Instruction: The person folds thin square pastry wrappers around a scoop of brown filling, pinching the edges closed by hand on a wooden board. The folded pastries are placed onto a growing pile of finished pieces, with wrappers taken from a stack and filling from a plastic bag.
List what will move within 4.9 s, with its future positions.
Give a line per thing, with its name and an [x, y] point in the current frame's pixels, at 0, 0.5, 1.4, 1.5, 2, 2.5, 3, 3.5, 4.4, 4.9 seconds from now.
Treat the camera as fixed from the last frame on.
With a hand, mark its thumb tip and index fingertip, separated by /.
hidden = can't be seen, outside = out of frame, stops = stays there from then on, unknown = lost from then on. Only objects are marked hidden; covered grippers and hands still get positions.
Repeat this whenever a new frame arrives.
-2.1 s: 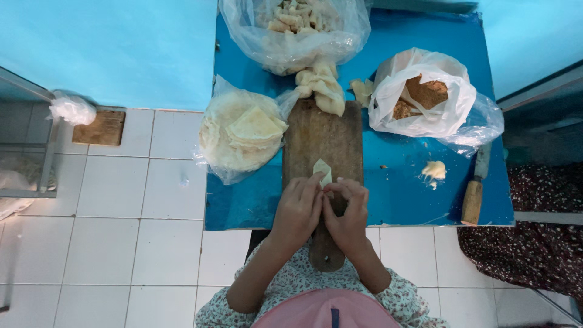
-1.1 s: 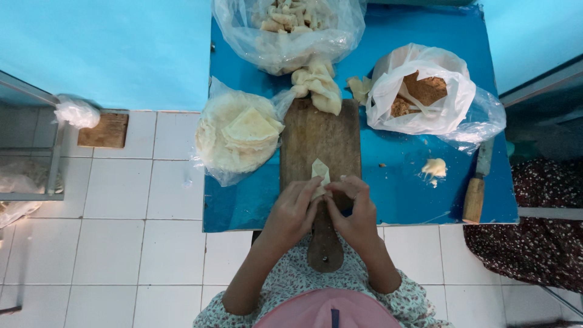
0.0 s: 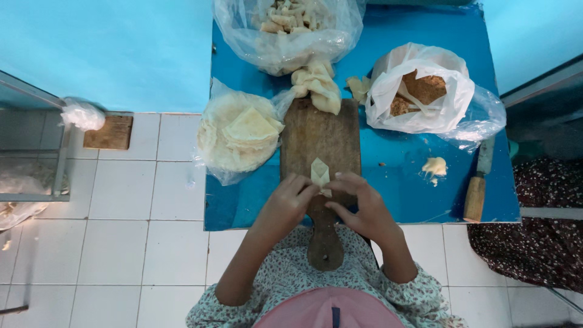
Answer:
small rolled pastry: [320, 176] [319, 172] [318, 168] [319, 169] [319, 168] [317, 166] [319, 163] [323, 159] hidden hidden
left hand: [308, 201]/[316, 188] [312, 192]/[318, 182] [309, 191]/[317, 179] [311, 187]/[316, 179] [311, 175]/[312, 166] [309, 181]/[312, 174] [310, 168]/[311, 162] [318, 181]/[317, 158] [325, 129]/[332, 110] [295, 119]/[284, 102]
right hand: [329, 205]/[341, 177] [326, 186]/[332, 155] [327, 182]/[334, 155] [328, 181]/[332, 147] [331, 178]/[328, 162] [325, 175]/[326, 157] [332, 176]/[325, 165] [335, 177]/[327, 145] [429, 235]/[458, 212] [421, 240]/[448, 214]

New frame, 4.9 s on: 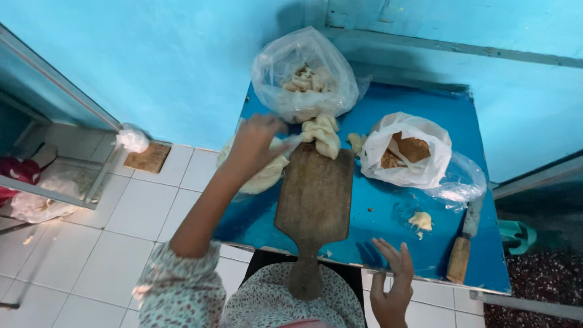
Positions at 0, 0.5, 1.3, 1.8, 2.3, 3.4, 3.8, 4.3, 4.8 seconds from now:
small stack of wedge-shaped wrappers: [260, 157] [261, 160] [239, 142] [302, 209] [299, 207] [300, 212] [300, 212] [301, 213] [303, 218]
single thin pastry wrapper: hidden hidden hidden hidden hidden [308, 151] [304, 165] stops
left hand: [288, 147]/[281, 133] [257, 169]/[260, 158] [227, 131]/[232, 135] [299, 230]/[303, 212] [289, 218]/[288, 201] [294, 161]/[296, 155] [287, 184]/[295, 172] [293, 221]/[296, 199] [294, 219]/[297, 201]
right hand: [381, 269]/[401, 242] [360, 264]/[372, 239] [342, 257]/[349, 232] [326, 226]/[331, 211] [310, 212]/[311, 195] [323, 161]/[317, 146] [320, 191]/[318, 164] [307, 220]/[313, 196] [327, 212]/[337, 189]

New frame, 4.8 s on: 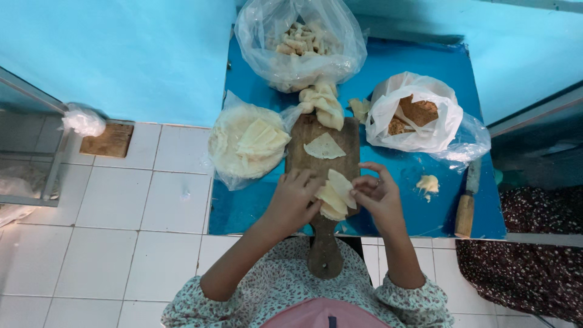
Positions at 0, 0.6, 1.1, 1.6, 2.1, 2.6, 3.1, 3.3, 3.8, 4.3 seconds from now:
small stack of wedge-shaped wrappers: [331, 202] [330, 218] [324, 217] [324, 217] [319, 215] [325, 217] [326, 218] [326, 218] [326, 218] [318, 214]
single thin pastry wrapper: [342, 187] [353, 152] [324, 152] [326, 155] stops
single thin pastry wrapper: hidden hidden hidden hidden hidden [344, 194] [330, 180] [328, 168] stops
left hand: [322, 205]/[323, 186] [320, 225]/[313, 211] [308, 166]/[311, 160] [309, 172]/[310, 164] [310, 206]/[308, 196] [317, 219]/[313, 195] [324, 186]/[327, 165] [320, 169]/[320, 151] [312, 173]/[308, 152] [305, 209]/[303, 196]
right hand: [353, 192]/[362, 166] [357, 160]/[366, 146] [341, 164]/[339, 149] [344, 167]/[339, 152] [324, 225]/[325, 205] [354, 196]/[368, 177] [340, 185]/[353, 160] [338, 172]/[352, 150] [338, 181]/[352, 160] [325, 224]/[327, 204]

